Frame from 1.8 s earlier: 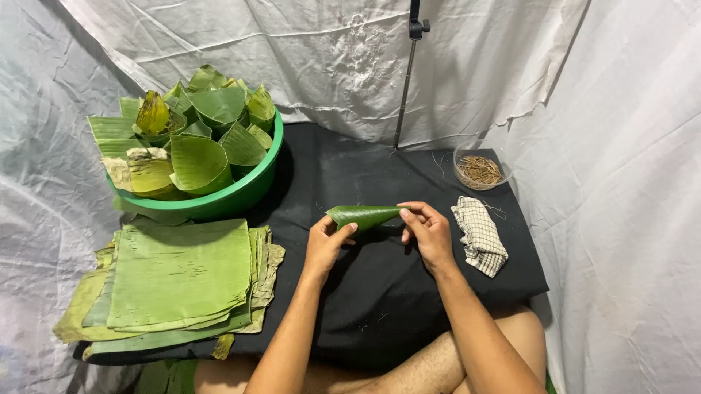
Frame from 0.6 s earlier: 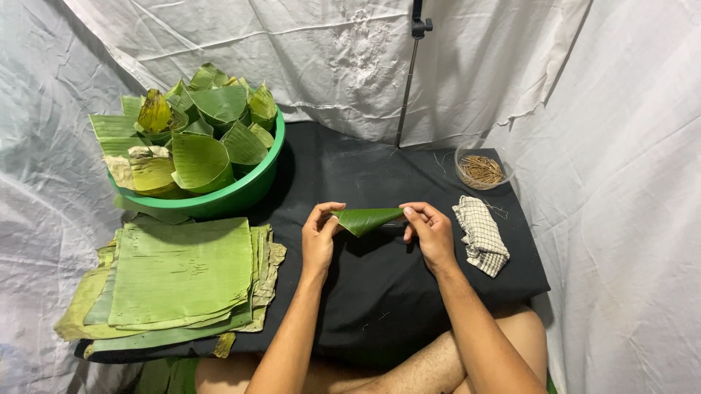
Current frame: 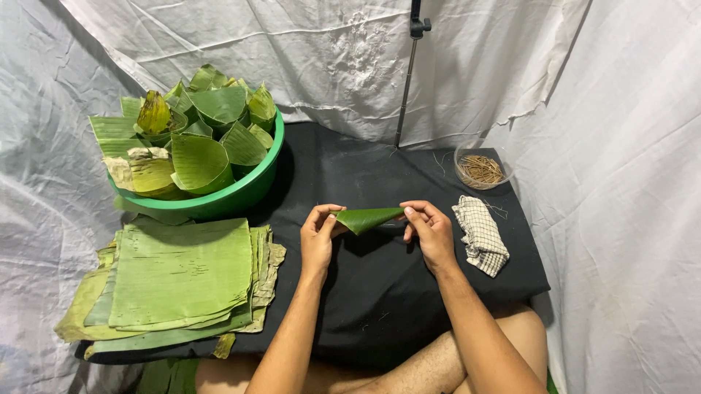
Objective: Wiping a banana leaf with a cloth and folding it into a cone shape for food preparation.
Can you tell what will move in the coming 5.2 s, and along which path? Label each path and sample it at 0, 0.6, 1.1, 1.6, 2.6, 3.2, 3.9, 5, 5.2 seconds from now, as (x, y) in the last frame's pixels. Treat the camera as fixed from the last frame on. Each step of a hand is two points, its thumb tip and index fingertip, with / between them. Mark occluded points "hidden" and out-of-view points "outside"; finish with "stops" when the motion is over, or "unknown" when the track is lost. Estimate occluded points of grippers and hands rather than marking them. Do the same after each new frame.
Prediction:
rolled banana leaf cone: (366, 219) (367, 209) (356, 202) (349, 204) (367, 211) (358, 195) (365, 196) (385, 216) (385, 213)
left hand: (333, 216)/(337, 208) (335, 214)/(339, 212) (336, 210)/(336, 209) (360, 224)/(350, 216) (356, 226)/(357, 211) (358, 225)/(356, 213) (363, 229)/(359, 215) (345, 219)/(348, 212) (344, 216)/(348, 211)
right hand: (408, 209)/(403, 205) (413, 205)/(405, 207) (399, 213)/(397, 220) (383, 235)/(380, 234) (378, 237)/(374, 221) (375, 234)/(373, 219) (379, 234)/(377, 221) (409, 214)/(407, 213) (409, 213)/(408, 208)

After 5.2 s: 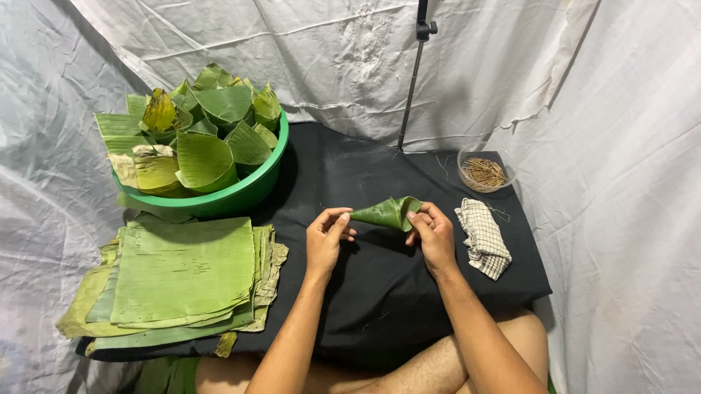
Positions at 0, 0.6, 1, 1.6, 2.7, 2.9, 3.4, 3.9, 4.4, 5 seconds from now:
rolled banana leaf cone: (388, 213) (383, 206) (385, 210) (377, 211) (357, 210) (352, 216) (358, 219) (359, 221) (369, 219) (371, 219)
left hand: (347, 216)/(351, 211) (343, 212)/(348, 219) (356, 218)/(356, 223) (369, 230)/(365, 227) (371, 231)/(360, 217) (368, 225)/(354, 212) (360, 221)/(352, 210) (359, 222)/(351, 209) (363, 224)/(345, 205) (360, 221)/(344, 206)
right hand: (411, 215)/(411, 209) (421, 207)/(408, 206) (410, 212)/(407, 209) (402, 218)/(411, 204) (380, 241)/(379, 227) (384, 237)/(382, 225) (403, 216)/(399, 208) (401, 218)/(397, 211) (410, 210)/(405, 209) (411, 211)/(407, 210)

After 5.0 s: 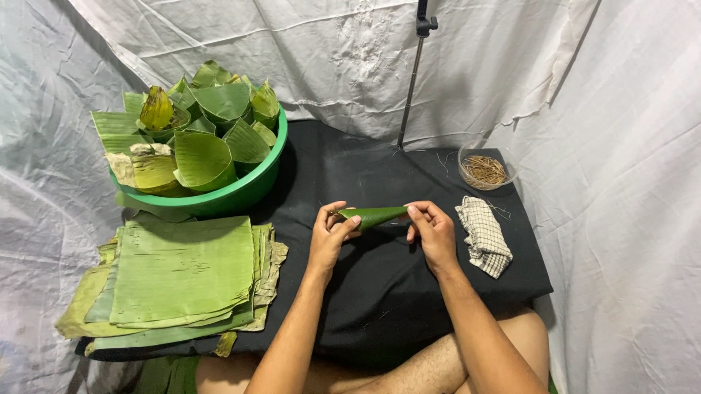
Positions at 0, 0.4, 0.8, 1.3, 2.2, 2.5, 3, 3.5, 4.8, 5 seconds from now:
rolled banana leaf cone: (370, 217) (371, 215) (372, 216) (371, 214) (355, 205) (363, 211) (373, 216) (371, 214) (229, 132) (174, 87)
left hand: (360, 219)/(343, 204) (355, 214)/(347, 206) (350, 218)/(346, 212) (349, 219)/(346, 215) (364, 222)/(353, 206) (365, 227)/(358, 216) (373, 231)/(369, 218) (368, 228)/(366, 223) (234, 168)/(220, 154) (179, 115)/(163, 103)
right hand: (411, 208)/(406, 208) (409, 211)/(406, 206) (412, 207)/(408, 209) (408, 208)/(405, 207) (379, 234)/(381, 230) (381, 234)/(381, 234) (380, 229)/(384, 232) (382, 231)/(385, 227) (254, 158)/(248, 138) (199, 110)/(190, 80)

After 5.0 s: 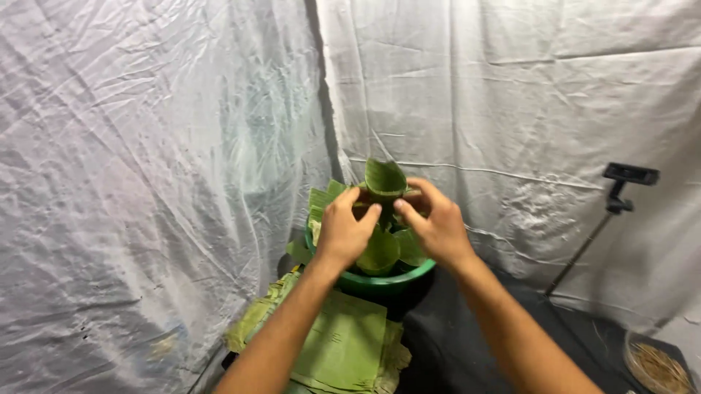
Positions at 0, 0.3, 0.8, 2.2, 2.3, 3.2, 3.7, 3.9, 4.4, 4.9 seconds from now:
rolled banana leaf cone: (384, 186) (342, 147) (325, 180) hidden hidden hidden hidden hidden hidden hidden
flat banana leaf sheet with slits: (337, 345) (337, 345) (337, 345) (336, 308) (338, 309) (465, 342) (511, 371) (511, 378) (518, 384) (518, 384)
white checkered cloth: outside outside outside outside outside outside outside outside outside (650, 378)
left hand: (382, 207)/(369, 192) (338, 166)/(323, 148) (328, 181)/(318, 191) (299, 289)/(286, 273) (299, 290)/(286, 273) (400, 312)/(400, 305) (446, 338)/(445, 330) (453, 347)/(452, 329) (462, 372)/(465, 346) (461, 383)/(460, 355)
right hand: (396, 206)/(397, 184) (353, 164)/(354, 147) (335, 193)/(344, 189) (389, 306)/(398, 300) (390, 312)/(396, 302) (528, 335)/(529, 326) (578, 387)/(563, 364) outside/(563, 371) outside outside/(632, 382)

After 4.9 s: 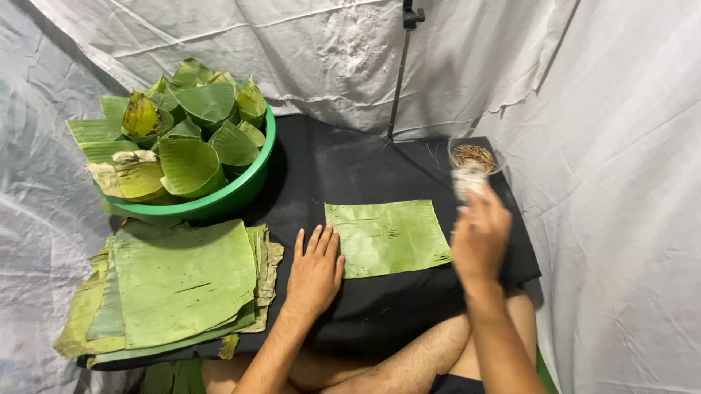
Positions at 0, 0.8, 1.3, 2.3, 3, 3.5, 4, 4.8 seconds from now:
white checkered cloth: (471, 184) (371, 202) (430, 195) (346, 215) (456, 200) (357, 215) (363, 228) (460, 202)
left hand: (343, 257)/(337, 234) (340, 263)/(332, 237) (340, 263)/(331, 237) (331, 244)/(326, 209) (335, 244)/(327, 208) (348, 265)/(333, 227) stops
right hand: (466, 210)/(463, 192) (380, 230)/(367, 209) (440, 225)/(427, 203) (354, 246)/(339, 226) (463, 228)/(449, 210) (370, 247)/(349, 228) (371, 252)/(358, 235) (465, 226)/(454, 208)

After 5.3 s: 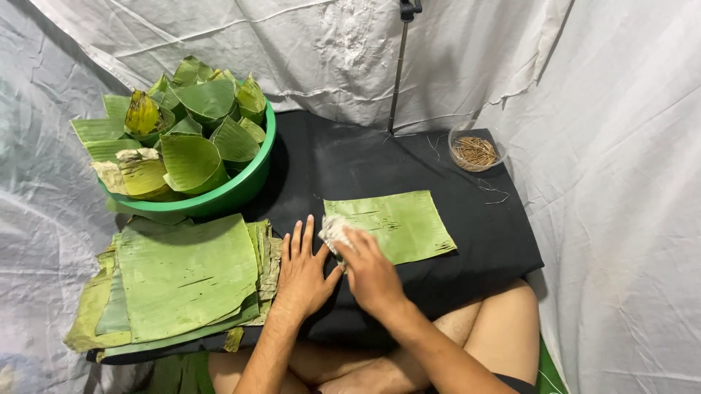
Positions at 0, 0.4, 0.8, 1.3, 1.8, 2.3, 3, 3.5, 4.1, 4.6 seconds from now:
white checkered cloth: (335, 233) (357, 231) (424, 217) (451, 197) (347, 246) (405, 228) (447, 201) (354, 250) (440, 231) (413, 198)
left hand: (340, 269)/(330, 241) (341, 267)/(329, 231) (341, 268)/(329, 233) (340, 268)/(329, 235) (341, 272)/(328, 246) (340, 271)/(331, 239) (341, 273)/(332, 239) (340, 272)/(332, 238) (340, 273)/(332, 239) (333, 249)/(328, 222)
right hand: (352, 264)/(333, 243) (369, 261)/(356, 237) (435, 250)/(422, 224) (454, 229)/(449, 204) (353, 276)/(343, 255) (415, 259)/(402, 236) (452, 235)/(442, 212) (376, 280)/(355, 258) (456, 264)/(438, 242) (430, 235)/(409, 212)

